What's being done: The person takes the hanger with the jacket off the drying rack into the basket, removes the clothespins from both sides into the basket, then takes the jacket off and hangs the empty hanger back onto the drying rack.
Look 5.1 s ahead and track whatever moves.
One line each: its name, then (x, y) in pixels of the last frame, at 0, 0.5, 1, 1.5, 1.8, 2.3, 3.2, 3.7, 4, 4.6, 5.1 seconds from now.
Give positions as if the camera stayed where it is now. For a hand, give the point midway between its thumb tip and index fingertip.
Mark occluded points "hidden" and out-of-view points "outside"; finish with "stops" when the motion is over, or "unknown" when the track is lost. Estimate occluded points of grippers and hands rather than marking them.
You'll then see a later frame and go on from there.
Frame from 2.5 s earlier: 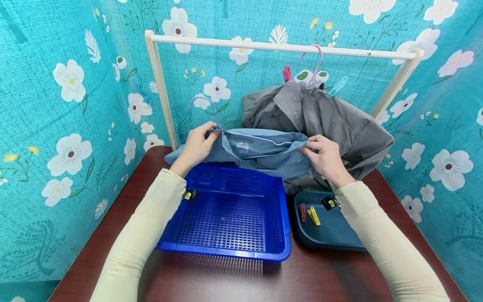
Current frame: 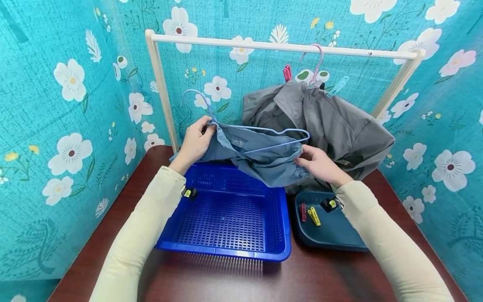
blue-gray jacket: (253, 153) (245, 155) (245, 159) (246, 165) (247, 166) (246, 166) (246, 168) (243, 167) (242, 167) (241, 169) (239, 170)
light blue wire hanger: (220, 128) (224, 126) (231, 135) (233, 140) (234, 142) (235, 142) (249, 147) (260, 146) (267, 146) (277, 144) (284, 135)
left hand: (219, 126) (226, 121) (234, 125) (236, 134) (236, 138) (235, 140) (230, 141) (222, 146) (221, 149) (215, 151) (216, 167)
right hand: (297, 158) (284, 178) (269, 198) (275, 185) (290, 161) (294, 157) (305, 163) (316, 162) (324, 160) (336, 161) (341, 157)

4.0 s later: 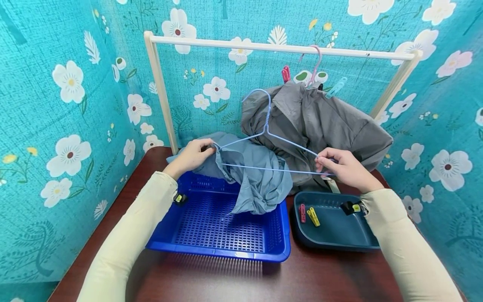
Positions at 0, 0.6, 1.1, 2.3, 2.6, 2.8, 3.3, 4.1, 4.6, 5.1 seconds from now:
blue-gray jacket: (241, 168) (240, 169) (238, 171) (234, 176) stops
light blue wire hanger: (266, 147) (276, 145) (283, 135) (271, 132) (270, 132) (270, 131) (269, 123) (258, 103) (249, 98) (240, 101)
left hand: (220, 150) (214, 152) (215, 168) (229, 178) (198, 139) (181, 133) (174, 119) (176, 128) stops
right hand: (322, 161) (334, 161) (339, 157) (325, 156) (324, 154) (325, 153) (324, 146) (309, 128) (299, 123) (288, 125)

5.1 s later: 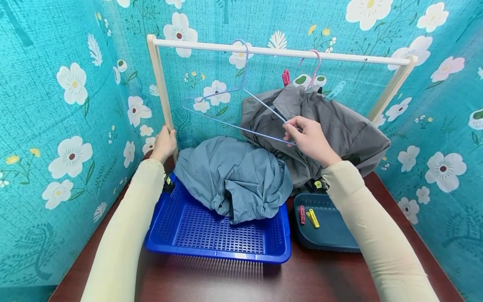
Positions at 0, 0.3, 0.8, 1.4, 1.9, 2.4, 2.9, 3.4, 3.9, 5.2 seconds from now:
light blue wire hanger: (241, 103) (234, 105) (218, 104) (198, 103) (191, 102) stops
left hand: (176, 131) (176, 130) (176, 130) (177, 129) (176, 128) (177, 130) (176, 148) (186, 157) (197, 150) (223, 165)
right hand: (288, 127) (282, 125) (266, 125) (247, 124) (237, 126) (242, 139) (267, 154) (297, 170) (288, 169) (258, 174)

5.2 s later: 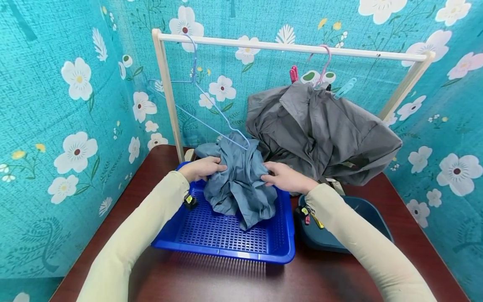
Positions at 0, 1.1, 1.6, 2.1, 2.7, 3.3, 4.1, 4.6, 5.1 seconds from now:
blue-gray jacket: (239, 180) (235, 181) (233, 180) (233, 180) (233, 178) (235, 171) (231, 176) (234, 188) (234, 189)
left hand: (228, 163) (224, 165) (210, 148) (224, 159) (225, 157) (220, 154) (225, 150) (232, 192) (234, 186)
right hand: (263, 173) (264, 166) (264, 154) (259, 155) (255, 154) (256, 152) (246, 184) (248, 191) (256, 151)

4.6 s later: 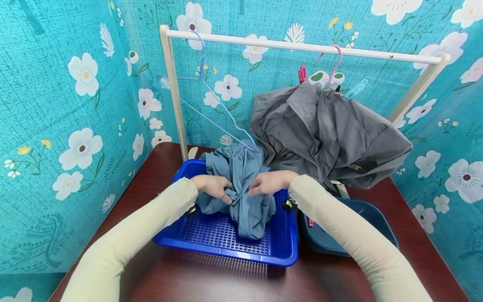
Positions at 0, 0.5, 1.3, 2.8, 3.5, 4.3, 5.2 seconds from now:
left hand: (236, 193) (238, 186) (232, 157) (241, 176) (235, 180) (231, 160) (237, 162)
right hand: (253, 192) (262, 151) (257, 159) (264, 188) (269, 172) (267, 153) (261, 161)

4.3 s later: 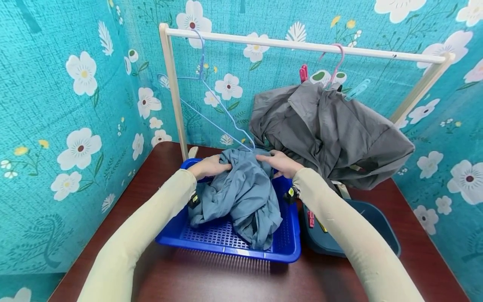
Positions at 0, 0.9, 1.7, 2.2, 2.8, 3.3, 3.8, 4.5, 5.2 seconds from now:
left hand: (232, 160) (238, 162) (240, 162) (238, 162) (234, 191) (223, 152) (236, 156) (240, 151) (241, 172)
right hand: (268, 153) (262, 161) (258, 184) (255, 185) (261, 186) (277, 156) (268, 157) (268, 156) (267, 169)

